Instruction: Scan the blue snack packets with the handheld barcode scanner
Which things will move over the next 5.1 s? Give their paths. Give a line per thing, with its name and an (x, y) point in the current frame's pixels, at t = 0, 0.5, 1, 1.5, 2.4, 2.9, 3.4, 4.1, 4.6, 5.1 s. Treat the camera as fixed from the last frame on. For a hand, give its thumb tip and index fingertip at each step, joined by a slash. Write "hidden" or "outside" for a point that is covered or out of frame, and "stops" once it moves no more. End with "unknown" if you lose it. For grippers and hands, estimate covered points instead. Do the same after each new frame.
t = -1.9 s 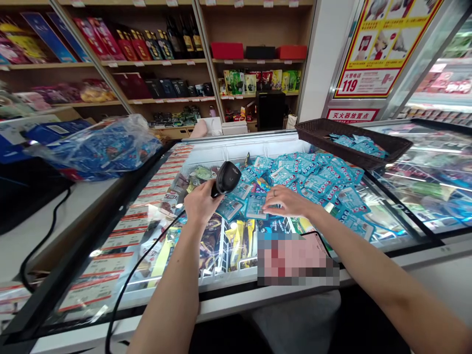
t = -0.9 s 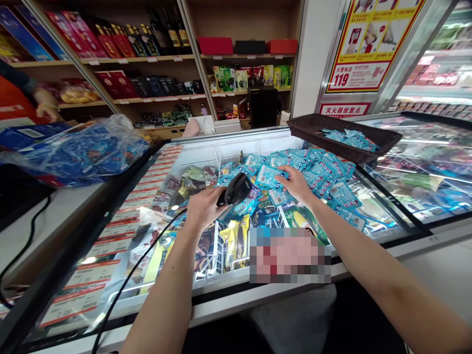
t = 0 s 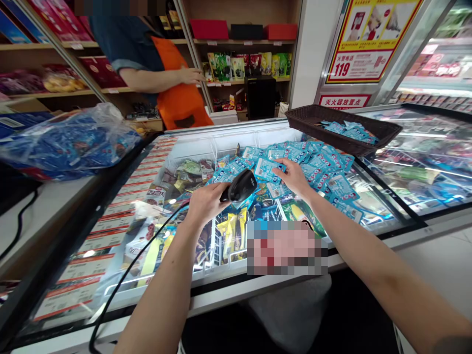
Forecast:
black handheld barcode scanner: (238, 188) (240, 187) (241, 188) (240, 188) (213, 174) (214, 175) (214, 175) (217, 176) (230, 182) (236, 185)
blue snack packet: hidden hidden hidden hidden hidden hidden (245, 166) (248, 160) (275, 162) (269, 165)
left hand: (229, 198)/(230, 186) (230, 198)/(231, 186) (231, 198)/(231, 187) (231, 198)/(231, 186) (212, 188)/(204, 179) (213, 188)/(205, 179) (212, 188)/(205, 180) (215, 190)/(208, 180) (225, 195)/(220, 184) (229, 197)/(226, 186)
right hand: (273, 169)/(273, 162) (273, 170)/(272, 163) (272, 170)/(271, 164) (272, 170)/(272, 164) (262, 180)/(258, 173) (247, 175)/(239, 170) (242, 175)/(242, 165) (246, 167)/(247, 145) (271, 164)/(279, 144) (275, 163)/(275, 148)

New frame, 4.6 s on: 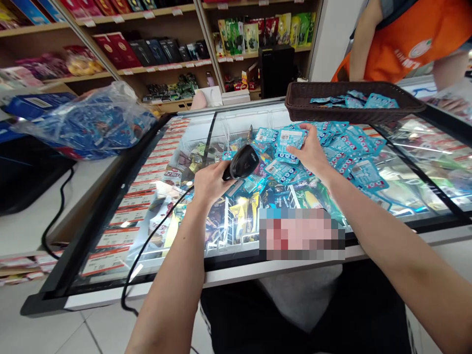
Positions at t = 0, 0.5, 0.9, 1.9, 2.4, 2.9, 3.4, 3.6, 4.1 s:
black handheld barcode scanner: (241, 164) (247, 167) (250, 169) (231, 157) (225, 157) (217, 154) (215, 152) (216, 152) (223, 154)
blue snack packet: (291, 143) (283, 146) (283, 150) (289, 149) hidden hidden hidden hidden hidden
blue snack packet: hidden hidden hidden hidden hidden hidden (246, 177) (245, 177) (264, 161)
left hand: (237, 177)/(231, 165) (241, 179)/(237, 168) (242, 180)/(240, 168) (229, 172)/(222, 162) (225, 171)/(217, 160) (219, 167)/(208, 161) (217, 166)/(206, 160) (218, 166)/(206, 160) (224, 169)/(214, 160)
right hand: (286, 145)/(296, 122) (290, 144)/(292, 127) (291, 144)/(286, 138) (297, 143)/(292, 140) (272, 175)/(273, 157) (276, 164)/(272, 155) (249, 171)/(245, 173) (246, 170)/(245, 163) (263, 152)/(266, 151)

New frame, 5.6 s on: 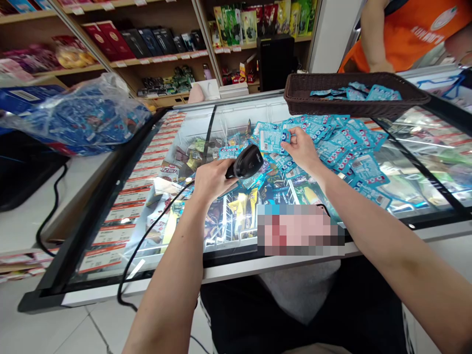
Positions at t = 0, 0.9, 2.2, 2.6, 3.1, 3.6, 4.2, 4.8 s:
black handheld barcode scanner: (245, 163) (224, 152) (207, 146) (219, 149) (240, 162) (244, 163) (244, 164) (231, 156)
blue snack packet: hidden hidden (236, 158) (259, 139) (272, 147) (272, 146) (272, 146) (282, 138)
left hand: (237, 177)/(235, 165) (223, 168)/(214, 156) (213, 160)/(200, 155) (220, 165)/(210, 155) (233, 175)/(230, 163) (236, 176)/(234, 164) (236, 178)/(235, 163) (227, 170)/(222, 158)
right hand: (279, 142)/(284, 136) (290, 137)/(291, 125) (242, 164)/(240, 149) (265, 145)/(260, 130) (283, 144)/(281, 133) (283, 144)/(282, 134) (282, 144)/(282, 134) (292, 137)/(292, 126)

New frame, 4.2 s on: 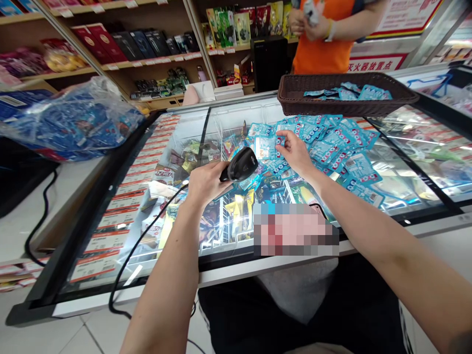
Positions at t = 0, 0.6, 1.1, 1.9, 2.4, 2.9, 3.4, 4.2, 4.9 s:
black handheld barcode scanner: (239, 166) (225, 158) (206, 149) (206, 149) (210, 150) (210, 151) (214, 151) (244, 165) (245, 166)
blue snack packet: (266, 148) (276, 139) hidden hidden hidden hidden hidden hidden hidden
blue snack packet: (216, 187) (216, 187) (216, 187) (216, 187) (216, 187) (231, 190) (253, 161) (276, 143) (276, 144)
left hand: (231, 180)/(230, 166) (222, 172)/(216, 160) (209, 164)/(197, 158) (210, 163)/(197, 157) (213, 165)/(200, 158) (212, 165)/(201, 157) (214, 166)/(204, 157) (234, 179)/(235, 165) (236, 177)/(236, 166)
right hand: (276, 145)/(276, 135) (286, 138)/(285, 127) (271, 148)/(266, 143) (236, 182)/(235, 174) (246, 181)/(233, 169) (250, 192)/(227, 182) (263, 166)/(262, 150) (284, 145)/(283, 136) (284, 146)/(283, 136)

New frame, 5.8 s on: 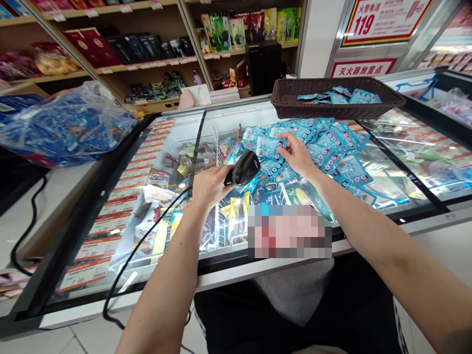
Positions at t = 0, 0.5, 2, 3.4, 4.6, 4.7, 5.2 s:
black handheld barcode scanner: (243, 170) (243, 169) (242, 168) (228, 160) (222, 158) (217, 163) (217, 163)
blue snack packet: (269, 148) (269, 148) (274, 141) (278, 140) hidden hidden hidden
left hand: (233, 181)/(234, 169) (234, 181)/(234, 168) (235, 180)/(234, 167) (225, 174)/(219, 163) (220, 168)/(207, 145) (220, 170)/(206, 145) (245, 186)/(229, 152)
right hand: (278, 149)/(277, 139) (278, 149)/(277, 139) (284, 142)/(285, 133) (289, 142)/(288, 131) (284, 148)/(278, 116) (282, 152)/(274, 118) (288, 176)/(280, 138)

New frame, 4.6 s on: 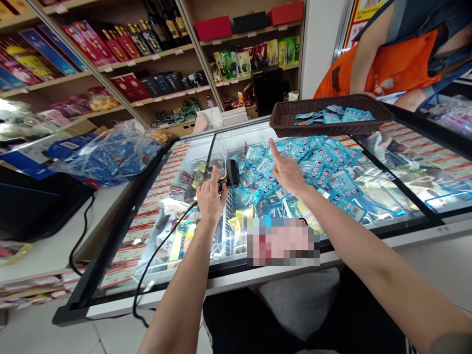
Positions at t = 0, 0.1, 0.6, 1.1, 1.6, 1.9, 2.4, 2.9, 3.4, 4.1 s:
left hand: (225, 187)/(214, 169) (225, 188)/(213, 169) (244, 203)/(230, 176) (249, 206)/(236, 178) (237, 212)/(234, 199) (240, 212)/(237, 200) (271, 197)/(262, 178) (298, 188)/(284, 166) (246, 199)/(247, 189) (230, 211)/(224, 195)
right hand: (278, 168)/(270, 143) (277, 171)/(267, 145) (281, 193)/(270, 163) (285, 193)/(275, 164) (303, 192)/(296, 185) (302, 193)/(295, 188) (319, 184)/(317, 170) (320, 180)/(327, 159) (315, 176)/(311, 170) (279, 204)/(286, 190)

